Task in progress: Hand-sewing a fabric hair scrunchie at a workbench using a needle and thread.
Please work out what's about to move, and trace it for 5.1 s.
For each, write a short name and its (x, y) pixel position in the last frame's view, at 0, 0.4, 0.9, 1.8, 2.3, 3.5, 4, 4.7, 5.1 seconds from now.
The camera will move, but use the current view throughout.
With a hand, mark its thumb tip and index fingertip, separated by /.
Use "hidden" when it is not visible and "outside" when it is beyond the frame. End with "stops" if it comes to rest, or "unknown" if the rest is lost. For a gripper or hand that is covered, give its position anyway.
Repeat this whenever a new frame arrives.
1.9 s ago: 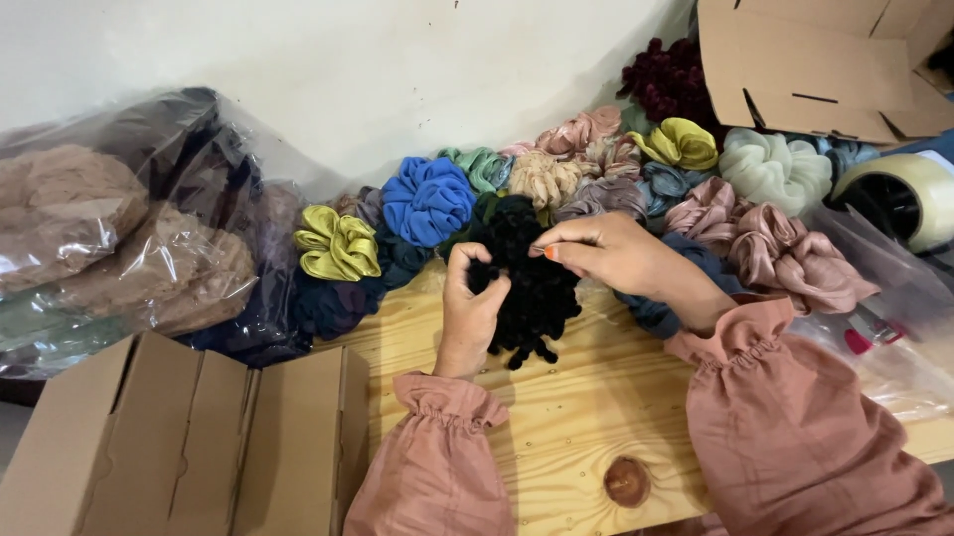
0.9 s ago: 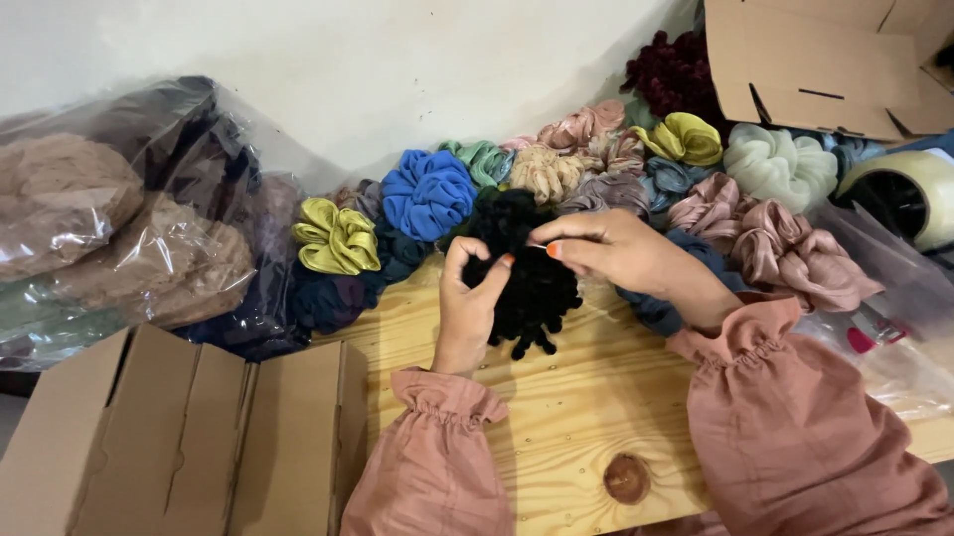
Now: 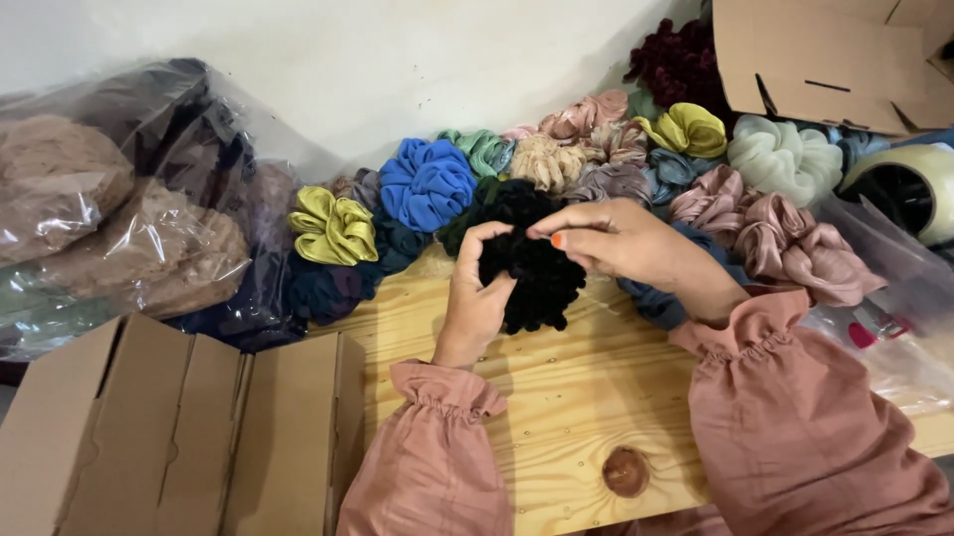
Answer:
black frilly scrunchie: (531, 268) (533, 269) (524, 270) (529, 271) (528, 271) (531, 294) (528, 286) (528, 290) (522, 281)
small metal needle tool: (546, 237) (543, 241) (548, 236) (546, 234) (551, 229) (534, 274) (538, 267) (554, 255) (555, 249)
left hand: (511, 264)/(508, 221) (506, 247)/(506, 259) (492, 257)/(471, 238) (508, 246)/(489, 242) (506, 254)/(488, 245) (497, 258)/(495, 262) (509, 282)/(487, 240) (522, 287)/(527, 265) (514, 286)/(520, 264)
right hand: (560, 236)/(534, 227) (556, 235)/(531, 229) (563, 233)/(535, 230) (564, 232)/(535, 229) (568, 227)/(541, 220) (544, 270)/(521, 273) (551, 261)/(527, 260) (565, 255)/(546, 253) (567, 246)/(549, 248)

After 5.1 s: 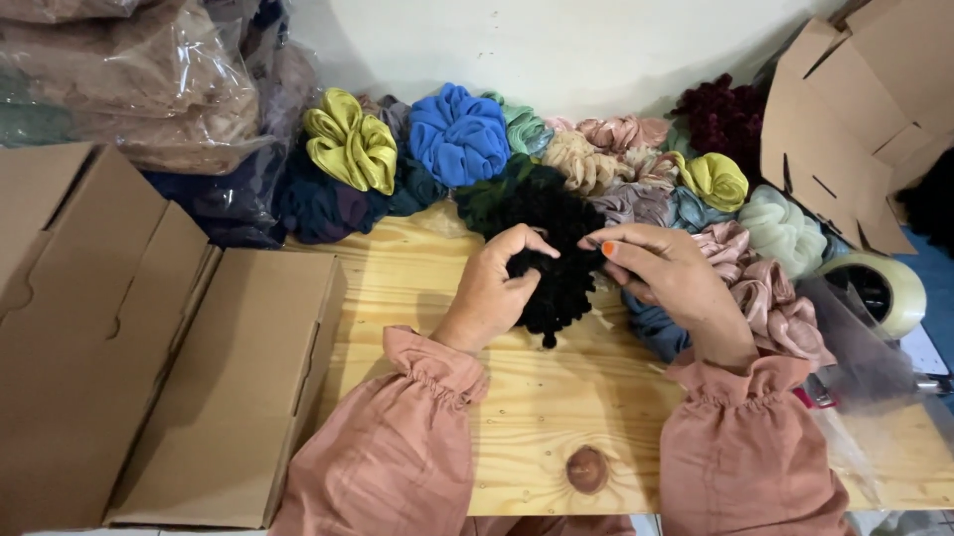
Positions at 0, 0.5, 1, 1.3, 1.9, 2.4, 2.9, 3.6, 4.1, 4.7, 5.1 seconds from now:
black frilly scrunchie: (550, 265) (557, 278) (558, 278) (564, 277) (556, 276) (558, 279) (561, 285) (577, 286) (575, 285) stops
small metal needle tool: (596, 244) (587, 255) (589, 253) (586, 249) (582, 255) (588, 250) (610, 257) stops
left hand: (538, 268)/(555, 248) (564, 274)/(538, 270) (550, 268)/(531, 237) (559, 268)/(540, 177) (554, 259)/(523, 245) (550, 268)/(540, 202) (558, 261)/(541, 247) (568, 276)/(544, 287) (555, 290)/(544, 277) (546, 282)/(549, 261) (541, 283)/(545, 261)
right hand: (610, 245)/(590, 241) (599, 256)/(578, 252) (601, 252)/(580, 247) (601, 246)/(577, 242) (594, 257)/(571, 252) (602, 248)/(577, 244) (622, 258)/(598, 249) (622, 263)/(596, 255) (620, 266)/(592, 261) (620, 266)/(595, 260) (611, 261)/(595, 262)

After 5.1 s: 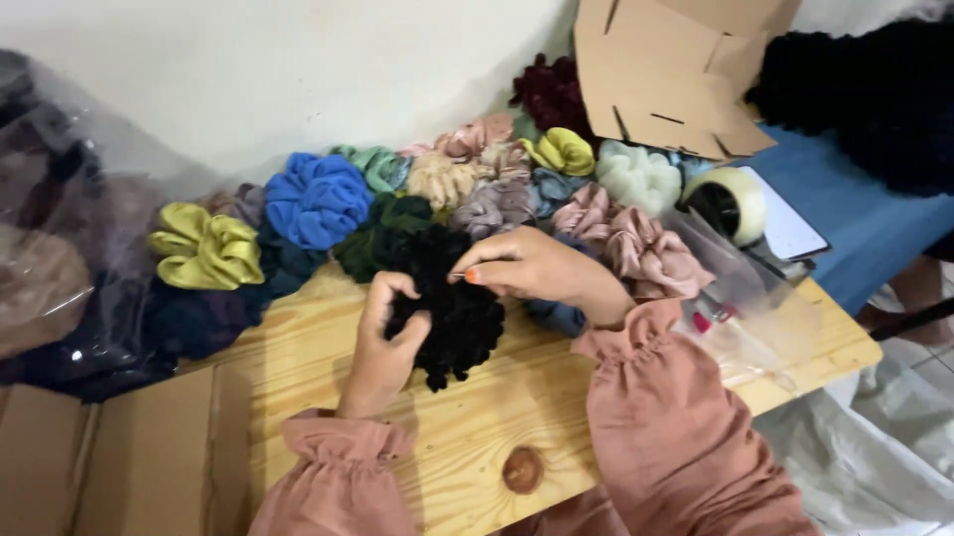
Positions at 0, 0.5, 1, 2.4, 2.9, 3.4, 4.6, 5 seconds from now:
left hand: (419, 312)/(411, 293) (427, 305)/(409, 293) (422, 313)/(414, 290) (423, 305)/(407, 295) (428, 311)/(397, 266) (426, 309)/(414, 280) (437, 296)/(415, 293) (422, 296)/(406, 287)

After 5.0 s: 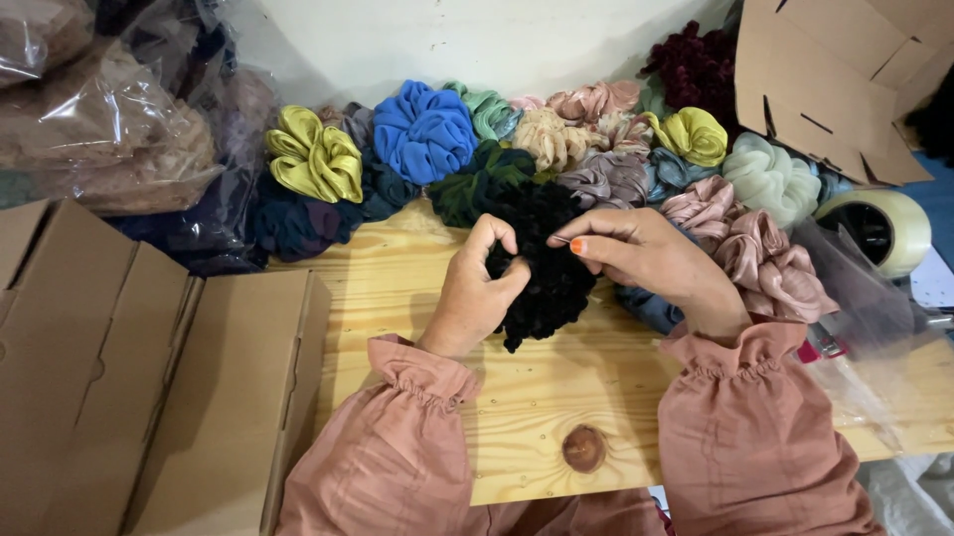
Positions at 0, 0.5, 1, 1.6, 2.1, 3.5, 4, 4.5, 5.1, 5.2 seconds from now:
left hand: (523, 252)/(511, 239) (519, 257)/(510, 245) (501, 260)/(496, 235) (503, 260)/(520, 239) (508, 249)/(495, 235) (529, 246)/(502, 245) (513, 253)/(510, 212) (512, 256)/(515, 238) (529, 244)/(501, 242) (529, 246)/(503, 238)

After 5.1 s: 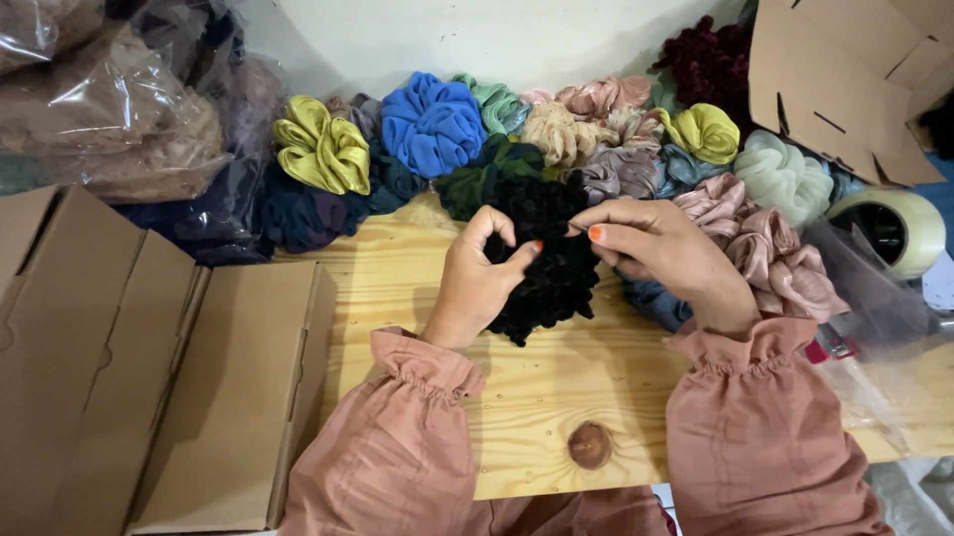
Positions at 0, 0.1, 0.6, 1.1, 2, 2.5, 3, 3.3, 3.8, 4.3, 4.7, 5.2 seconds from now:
small metal needle tool: (583, 229) (580, 234) (577, 235) (594, 214) (566, 241) (571, 237) (575, 235) (579, 234) (577, 235) (578, 237) (594, 221) (584, 223)
left hand: (538, 240)/(510, 237) (539, 242)/(513, 234) (542, 249)/(511, 240) (519, 241)/(500, 227) (527, 253)/(517, 225) (527, 248)/(512, 200) (507, 254)/(524, 249) (511, 264)/(529, 254) (522, 262)/(532, 249) (544, 258)/(522, 261) (544, 267)/(524, 260) (539, 269)/(538, 231)

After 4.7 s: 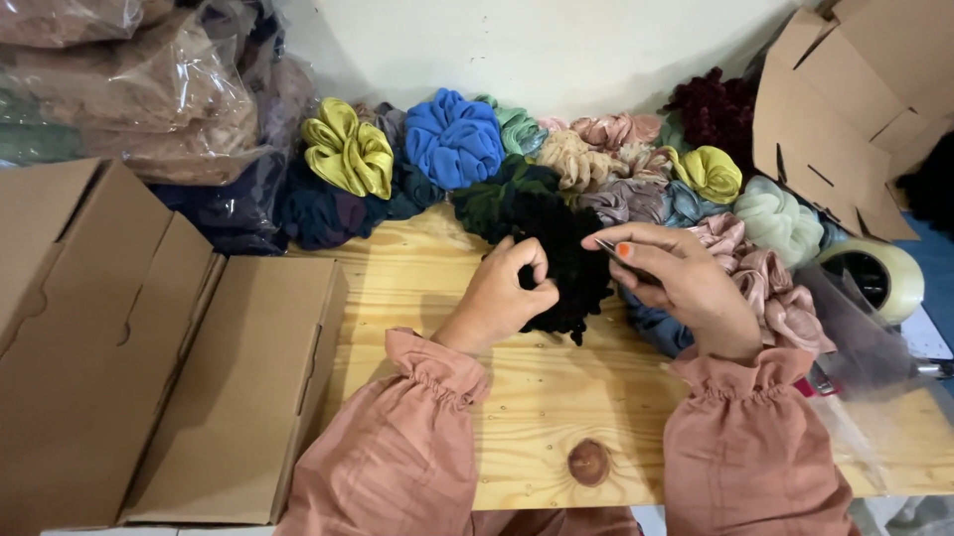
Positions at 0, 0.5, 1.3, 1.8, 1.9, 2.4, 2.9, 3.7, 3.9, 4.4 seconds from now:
small metal needle tool: (608, 246) (598, 246) (586, 258) (591, 249) (593, 248) (585, 260) stops
left hand: (554, 286)/(536, 277) (552, 287)/(554, 250) (554, 275)/(529, 256) (538, 274)/(537, 257) (538, 273)/(550, 253) (533, 268)/(549, 258) (558, 271)/(536, 266) (536, 267)/(543, 256) (536, 267)/(543, 257) (535, 260)/(536, 248)
right hand: (618, 246)/(592, 236) (613, 244)/(591, 238) (599, 258)/(577, 251) (606, 248)/(582, 248) (605, 247)/(584, 247) (600, 259)/(578, 262) (597, 254)/(578, 256) (601, 255)/(581, 257) stops

